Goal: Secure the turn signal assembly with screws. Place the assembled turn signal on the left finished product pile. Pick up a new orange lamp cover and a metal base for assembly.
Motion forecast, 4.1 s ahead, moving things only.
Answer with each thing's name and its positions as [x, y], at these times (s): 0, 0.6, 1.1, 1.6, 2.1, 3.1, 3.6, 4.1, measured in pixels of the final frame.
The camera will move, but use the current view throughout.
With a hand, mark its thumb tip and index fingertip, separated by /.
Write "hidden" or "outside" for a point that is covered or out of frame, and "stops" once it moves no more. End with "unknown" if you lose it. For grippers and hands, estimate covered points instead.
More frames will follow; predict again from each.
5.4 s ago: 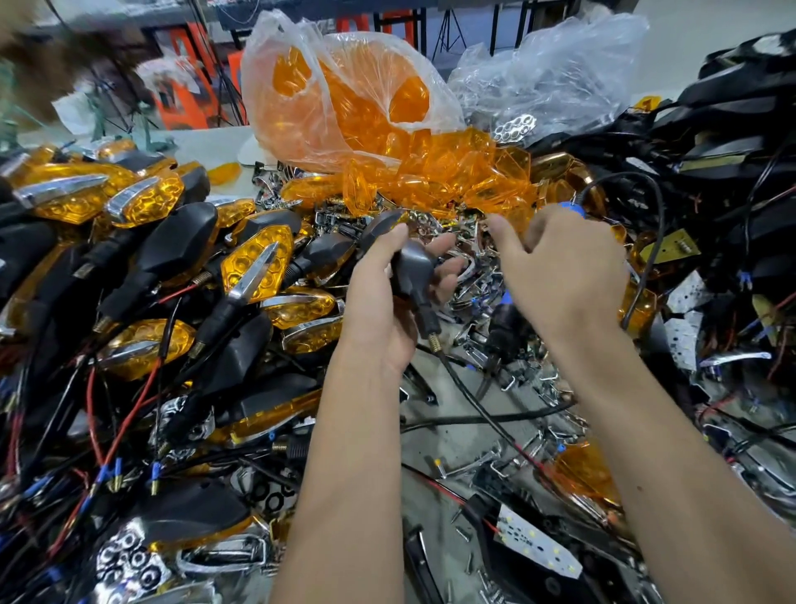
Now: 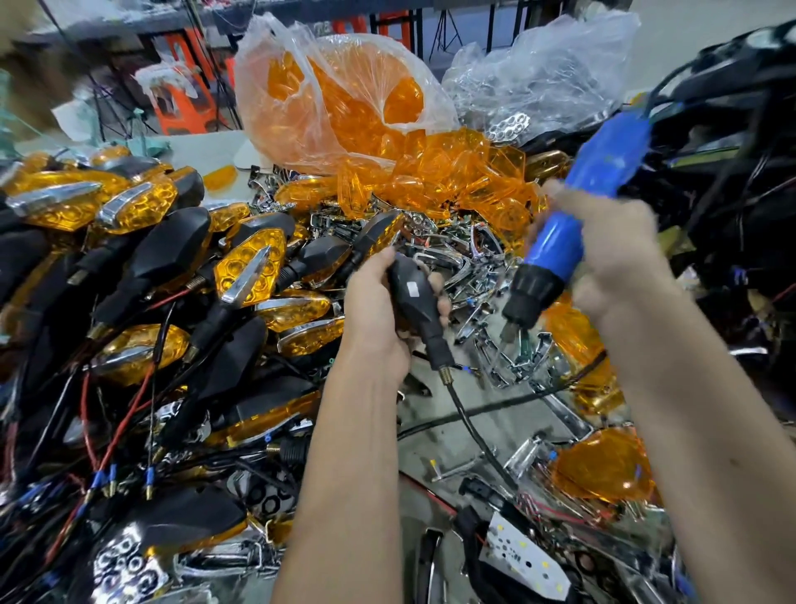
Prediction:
assembled amber and black turn signal: [413, 290] [420, 266] [387, 256] [191, 73] [98, 157] stops
orange lamp cover: hidden hidden hidden hidden hidden [489, 188] [425, 249] [456, 263]
left hand: [396, 251]/[424, 273] [412, 240]/[427, 233] [371, 217]/[377, 225] [75, 195]/[97, 211] outside [410, 245]/[419, 243] [440, 213]/[436, 243] [436, 223]/[451, 245]
right hand: [540, 185]/[560, 192] [445, 232]/[465, 229] [366, 242]/[396, 260] [191, 61]/[194, 92] [96, 153]/[128, 124] [473, 198]/[483, 178] [473, 259]/[473, 253] [482, 294]/[470, 283]

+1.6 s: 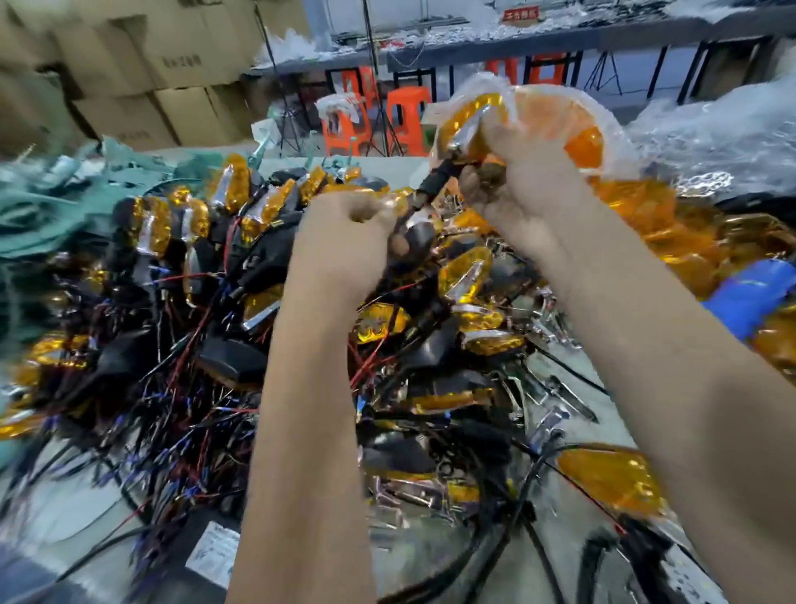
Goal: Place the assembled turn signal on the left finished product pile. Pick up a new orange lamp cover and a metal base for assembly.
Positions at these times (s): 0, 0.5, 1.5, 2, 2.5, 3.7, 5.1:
assembled amber and black turn signal: [470, 128] [371, 178] stops
orange lamp cover: hidden hidden [680, 242] [614, 289] [641, 307] [579, 291] [613, 301]
left hand: [383, 206]/[397, 219] [304, 246]/[302, 231] [595, 282]/[608, 282] [641, 259]/[624, 285] [629, 267]/[638, 290] [563, 269]/[570, 279] [618, 264]/[631, 293]
right hand: [479, 122]/[476, 144] [378, 176]/[396, 157] [660, 249]/[673, 231] [664, 306]/[664, 301] [660, 341]/[650, 329] [593, 355]/[607, 343] [645, 308]/[639, 307]

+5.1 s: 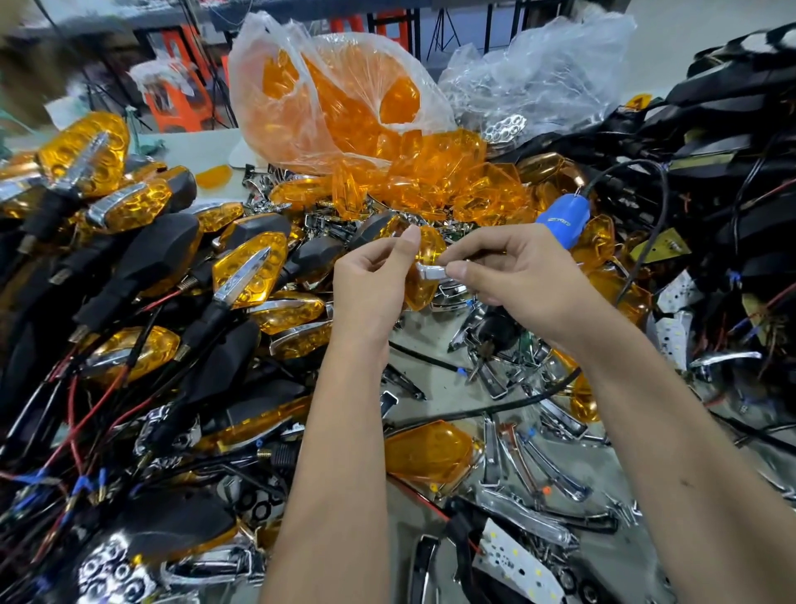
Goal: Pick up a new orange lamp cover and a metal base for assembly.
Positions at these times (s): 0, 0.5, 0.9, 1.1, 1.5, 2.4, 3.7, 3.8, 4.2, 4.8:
orange lamp cover: [419, 265] [421, 237] [404, 255] [429, 264] [442, 275] [448, 252] [457, 245] [461, 246] [492, 244] [562, 317]
chrome trim strip: [434, 271] [470, 224] [471, 236] [467, 238] [460, 252] [473, 244] [498, 241] [501, 241] [493, 253] hidden
left hand: [417, 224]/[433, 254] [391, 218]/[409, 254] [371, 224]/[399, 243] [405, 226]/[429, 252] [432, 254]/[452, 254] [468, 261]/[466, 249] [473, 254]/[464, 256] [475, 254]/[464, 259] [463, 198]/[474, 221] [549, 298]/[561, 279]
right hand: [450, 267]/[444, 267] [469, 228]/[471, 250] [467, 245]/[490, 218] [465, 246]/[464, 204] [460, 248]/[466, 226] [464, 254]/[473, 228] [484, 254]/[483, 231] [486, 251]/[488, 236] [496, 272]/[506, 242] [656, 346]/[657, 322]

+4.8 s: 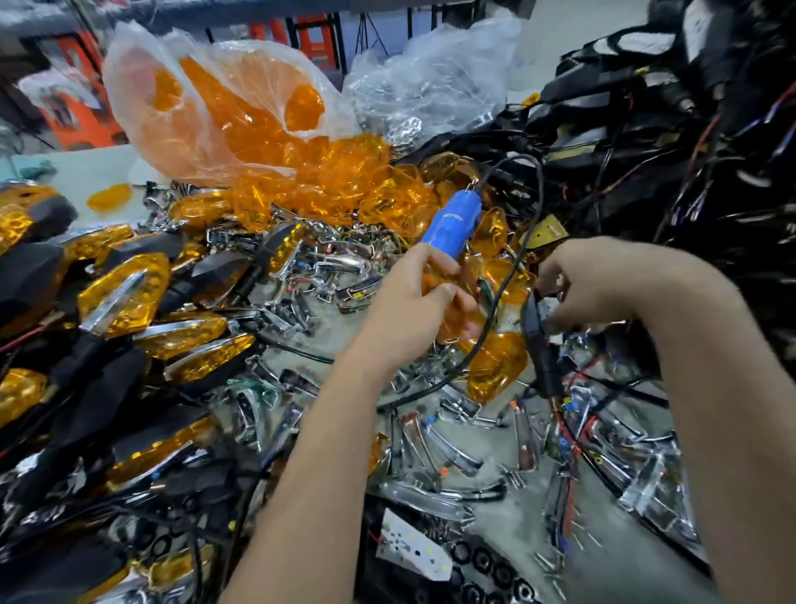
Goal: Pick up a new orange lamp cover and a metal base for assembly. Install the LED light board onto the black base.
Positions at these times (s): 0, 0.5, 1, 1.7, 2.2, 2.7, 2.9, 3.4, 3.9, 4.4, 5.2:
orange lamp cover: [448, 306] [449, 300] [436, 288] [379, 268] [357, 301] [306, 332] stops
black wired housing with dangling LED board: [540, 339] [525, 320] stops
black wired lamp base: hidden hidden [537, 229] [438, 267] [407, 223] [335, 223] [303, 246] [325, 257] [319, 238] [333, 236] [332, 247]
white LED light board: hidden hidden hidden hidden hidden [337, 198] [303, 251] [337, 251] [334, 238] stops
left hand: [441, 290]/[450, 271] [456, 287]/[458, 271] [430, 283]/[437, 267] [388, 273]/[400, 251] [350, 245]/[355, 255] [325, 243]/[329, 225] [293, 265]/[314, 247] [329, 267]/[333, 251] [305, 247]/[332, 263] [324, 237]/[344, 253] [336, 237]/[341, 256]
right hand: [542, 323]/[543, 301] [531, 295]/[543, 298] [572, 239]/[524, 204] [431, 218]/[439, 225] [391, 189]/[383, 208] [282, 186]/[346, 220] [296, 225]/[307, 207] [330, 247]/[343, 259] [332, 231]/[336, 238] [340, 246]/[344, 198] [348, 206]/[344, 212]

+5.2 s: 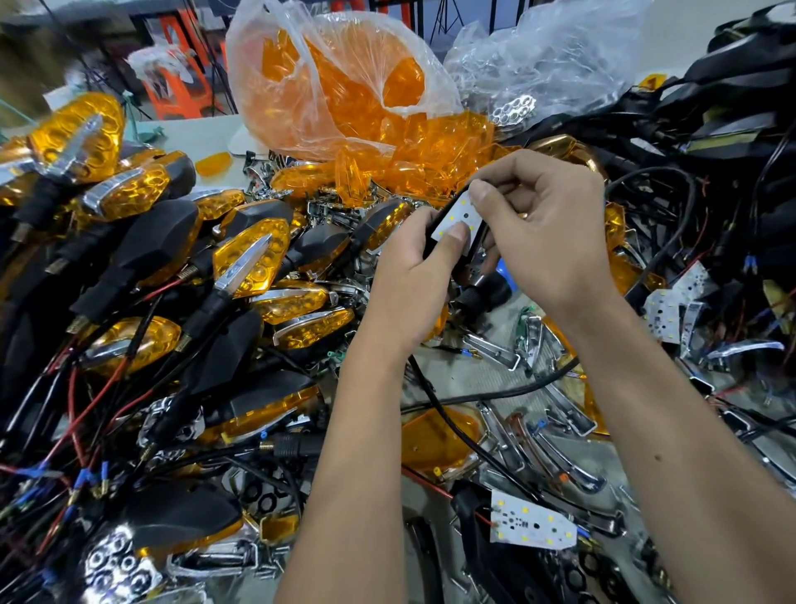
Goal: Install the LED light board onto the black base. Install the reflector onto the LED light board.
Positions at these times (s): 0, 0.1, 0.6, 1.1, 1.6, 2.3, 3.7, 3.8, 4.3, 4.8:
black wired lamp base: [450, 228] [451, 229] [451, 227] [450, 270] [454, 276] [378, 265] [397, 263] [400, 262] [414, 266] [423, 267]
white LED light board: [459, 222] [459, 221] [456, 220] [452, 273] [454, 276] [377, 259] [394, 258] [398, 255] [410, 261] [419, 263]
chrome multi-hole reflector: hidden hidden hidden hidden hidden hidden [451, 187] [449, 194] [463, 226] [458, 218]
left hand: [457, 218]/[453, 238] [455, 218]/[450, 241] [451, 225]/[446, 245] [451, 246]/[473, 234] [455, 247]/[474, 264] [369, 248]/[392, 246] [385, 248]/[407, 246] [391, 244]/[412, 243] [406, 251]/[427, 246] [412, 247]/[435, 246]
right hand: [478, 185]/[470, 192] [478, 184]/[470, 193] [473, 182]/[465, 191] [448, 230]/[451, 240] [460, 240]/[460, 238] [451, 252]/[467, 287] [455, 193]/[472, 179] [460, 201]/[467, 174] [465, 234]/[462, 223] [457, 217]/[460, 169]

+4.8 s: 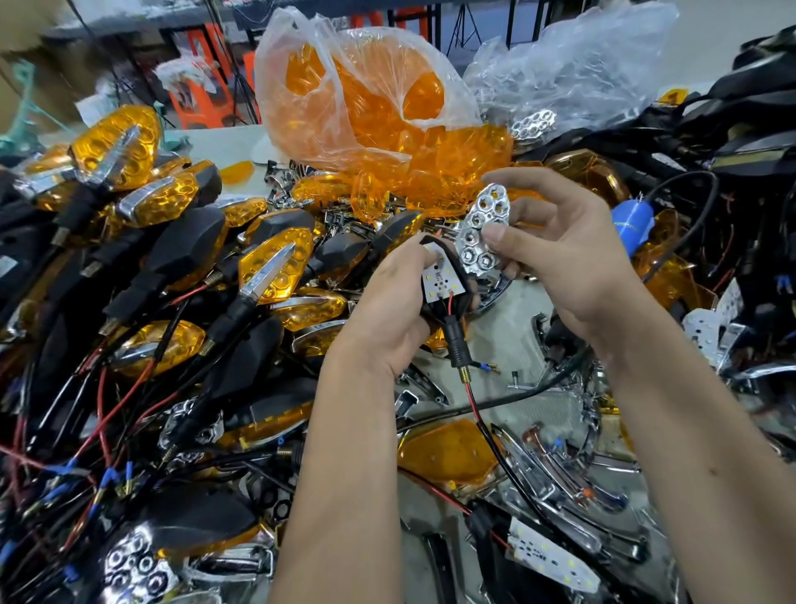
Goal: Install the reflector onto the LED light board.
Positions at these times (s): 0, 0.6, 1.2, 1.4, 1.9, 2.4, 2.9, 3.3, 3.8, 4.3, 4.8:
black wired lamp base: [444, 278] [453, 271] [442, 284] [442, 287] [435, 292] [426, 278] [421, 257] [433, 244] [447, 249] [451, 257] [439, 251]
white LED light board: [440, 274] [453, 263] hidden hidden hidden hidden hidden hidden hidden hidden hidden
chrome multi-hole reflector: [481, 230] [496, 229] [446, 271] [449, 274] [443, 282] [435, 267] [425, 245] [437, 234] [447, 239] [450, 251] [435, 238]
left hand: [433, 258]/[456, 257] [450, 244]/[473, 249] [429, 236]/[466, 237] [439, 242]/[475, 234] [436, 254]/[467, 245] [441, 247]/[453, 233] [416, 228]/[439, 212] [417, 219]/[444, 198] [436, 237]/[435, 206] [440, 245]/[441, 219] [446, 200]/[467, 197]
right hand: [481, 229]/[484, 182] [496, 217]/[495, 176] [447, 269]/[436, 225] [448, 271]/[429, 227] [440, 277]/[423, 229] [434, 269]/[431, 212] [431, 246]/[430, 260] [446, 237]/[459, 257] [452, 241]/[467, 256] [453, 249]/[462, 261] [447, 240]/[438, 246]

